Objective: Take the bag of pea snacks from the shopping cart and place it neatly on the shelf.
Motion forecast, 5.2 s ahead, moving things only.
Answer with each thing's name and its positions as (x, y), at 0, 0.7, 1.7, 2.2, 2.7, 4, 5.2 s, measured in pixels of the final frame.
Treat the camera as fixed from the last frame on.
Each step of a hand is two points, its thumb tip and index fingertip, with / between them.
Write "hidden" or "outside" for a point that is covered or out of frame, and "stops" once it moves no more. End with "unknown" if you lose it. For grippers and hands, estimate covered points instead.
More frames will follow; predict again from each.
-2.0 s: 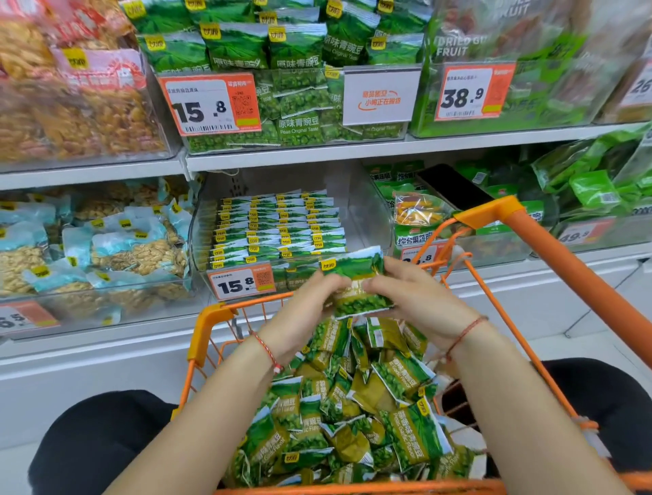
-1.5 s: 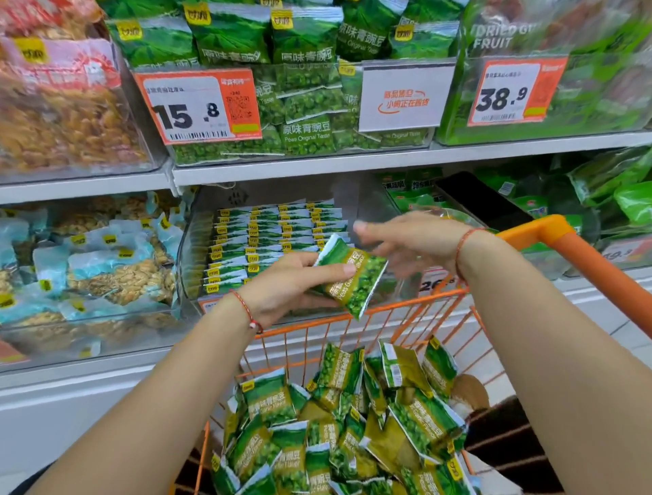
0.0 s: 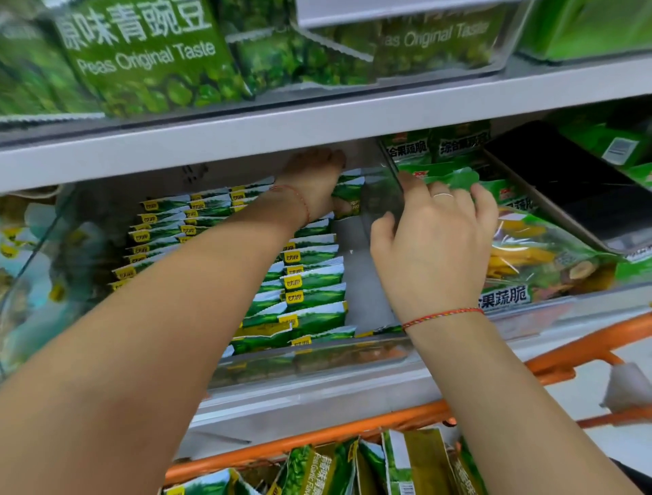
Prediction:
green pea snack packets: (346, 194) (345, 197) (338, 208) stops
left hand: (353, 203)/(336, 163) (329, 191)/(327, 167) (235, 445)/(257, 432) unknown
right hand: (396, 214)/(414, 188) (395, 214)/(414, 182) (393, 255)/(394, 216) unknown

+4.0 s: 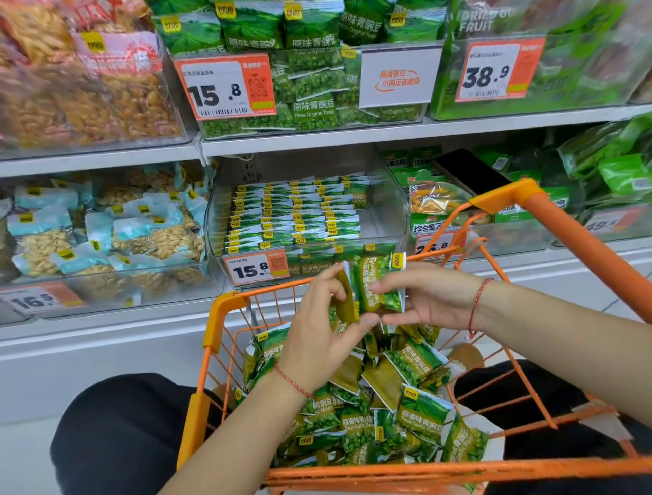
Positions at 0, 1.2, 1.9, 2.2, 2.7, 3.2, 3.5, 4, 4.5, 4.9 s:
green pea snack packets: (373, 286) (358, 289) (345, 293) (342, 297) (351, 297) (342, 296) (348, 297) (353, 298) (350, 281) (337, 218)
left hand: (377, 310)/(346, 299) (335, 292)/(344, 291) (327, 283)/(308, 279) (335, 284)/(333, 284) (334, 288)/(337, 287) (329, 283)/(317, 272) (331, 281)/(321, 271) (344, 289)/(327, 272) (351, 292)/(360, 265) (346, 226)/(340, 215)
right hand: (367, 291)/(361, 289) (363, 303)/(363, 285) (366, 266)/(363, 273) (351, 315)/(349, 305) (356, 309)/(354, 301) (356, 310)/(341, 295) (353, 305)/(361, 285) (341, 319)/(348, 295) (351, 292)/(353, 254) (390, 182)/(391, 179)

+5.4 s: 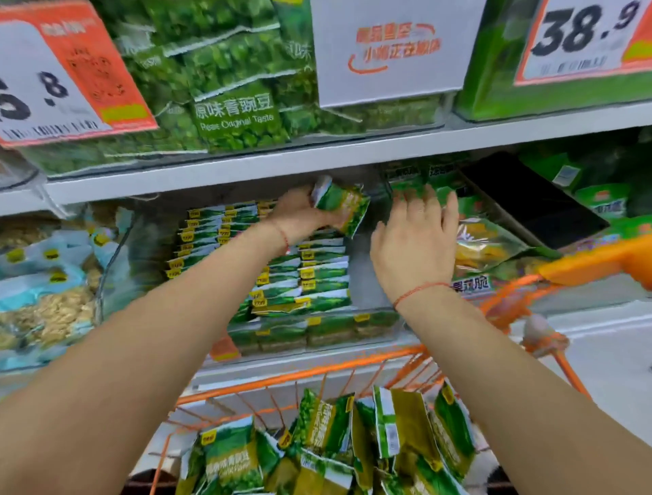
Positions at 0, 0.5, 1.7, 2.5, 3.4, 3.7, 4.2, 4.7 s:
green pea snack packets: (341, 205) (360, 224) (353, 236) stops
green pea snack packets: hidden hidden hidden (373, 424) (322, 435) (317, 457) (452, 410) (424, 410)
left hand: (347, 213)/(336, 203) (358, 230)/(349, 216) (324, 234)/(335, 215) (328, 447)/(355, 415) (257, 412)/(261, 424) (290, 434)/(283, 436) (359, 421)/(334, 454) (317, 429)/(322, 421)
right hand: (385, 227)/(407, 204) (385, 230)/(411, 198) (381, 234)/(410, 179) (384, 450)/(401, 426) (345, 446)/(391, 398) (318, 441)/(351, 400) (445, 410)/(449, 397) (413, 414)/(426, 397)

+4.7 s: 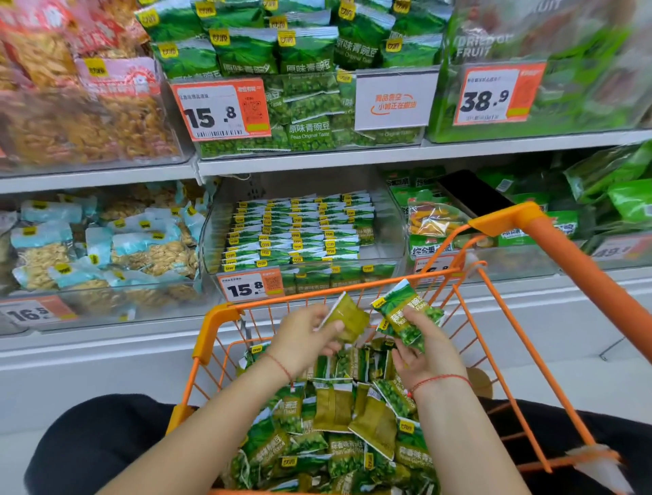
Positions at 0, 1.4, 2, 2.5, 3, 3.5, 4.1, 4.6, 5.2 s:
green pea snack packets: (406, 311) (369, 322) (347, 325) (343, 331) (347, 331) (337, 329) (333, 237) (360, 209) (371, 230)
left hand: (340, 323)/(343, 320) (341, 313)/(342, 338) (318, 306)/(325, 308) (323, 315)/(326, 321) (329, 312)/(329, 315) (330, 331)/(341, 315) (342, 236)/(328, 233) (368, 208)/(356, 201) (376, 235)/(367, 214)
right hand: (400, 307)/(409, 310) (359, 305)/(361, 305) (346, 328)/(370, 309) (347, 340)/(349, 314) (322, 326)/(338, 307) (330, 322)/(328, 320) (399, 192)/(419, 176) (388, 223)/(404, 203) (389, 222)/(403, 207)

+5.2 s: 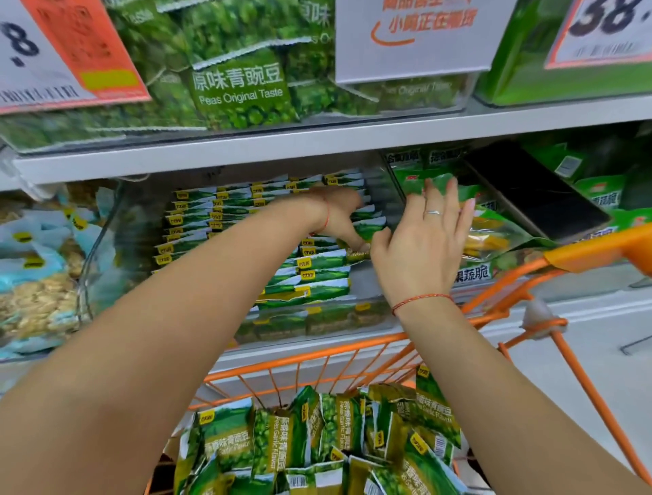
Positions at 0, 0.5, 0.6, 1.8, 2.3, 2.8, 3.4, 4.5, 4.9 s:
green pea snack packets: (367, 231) (355, 187) (359, 195) (362, 246) (362, 252) stops
green pea snack packets: hidden hidden hidden hidden hidden (288, 447) (324, 429) (383, 400) (379, 409)
left hand: (374, 243)/(360, 206) (363, 190)/(352, 174) (370, 204)/(360, 196) (361, 243)/(350, 218) (338, 234)/(338, 229) (288, 452)/(247, 447) (307, 422)/(286, 453) outside/(323, 452) (273, 451)/(301, 426)
right hand: (395, 229)/(416, 205) (394, 229)/(413, 205) (395, 230)/(413, 207) (395, 231)/(413, 207) (393, 215)/(418, 186) (288, 369)/(292, 367) (314, 425)/(331, 397) (362, 397)/(392, 374) (356, 407)/(406, 363)

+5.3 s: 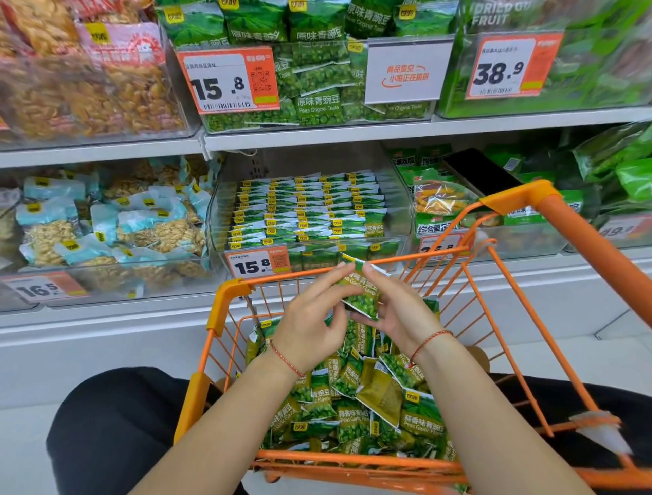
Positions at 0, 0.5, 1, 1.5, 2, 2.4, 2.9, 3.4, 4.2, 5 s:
green pea snack packets: (362, 288) (361, 293) (399, 277) (392, 281) (361, 278) (364, 281) (362, 285) (355, 279) (353, 299) (364, 194)
left hand: (339, 300)/(360, 286) (352, 286)/(344, 292) (406, 395)/(381, 348) (357, 350)/(354, 327) (339, 280)/(354, 279) (343, 295)/(357, 295) (366, 294)/(359, 270) (360, 286)/(356, 278) (359, 308)/(365, 258) (372, 202)/(360, 186)
right hand: (361, 265)/(356, 266) (346, 276)/(378, 264) (388, 258)/(398, 262) (388, 265)/(413, 269) (373, 272)/(363, 275) (383, 247)/(358, 264) (364, 256)/(381, 263) (356, 266)/(373, 256) (341, 289)/(340, 270) (417, 197)/(415, 190)

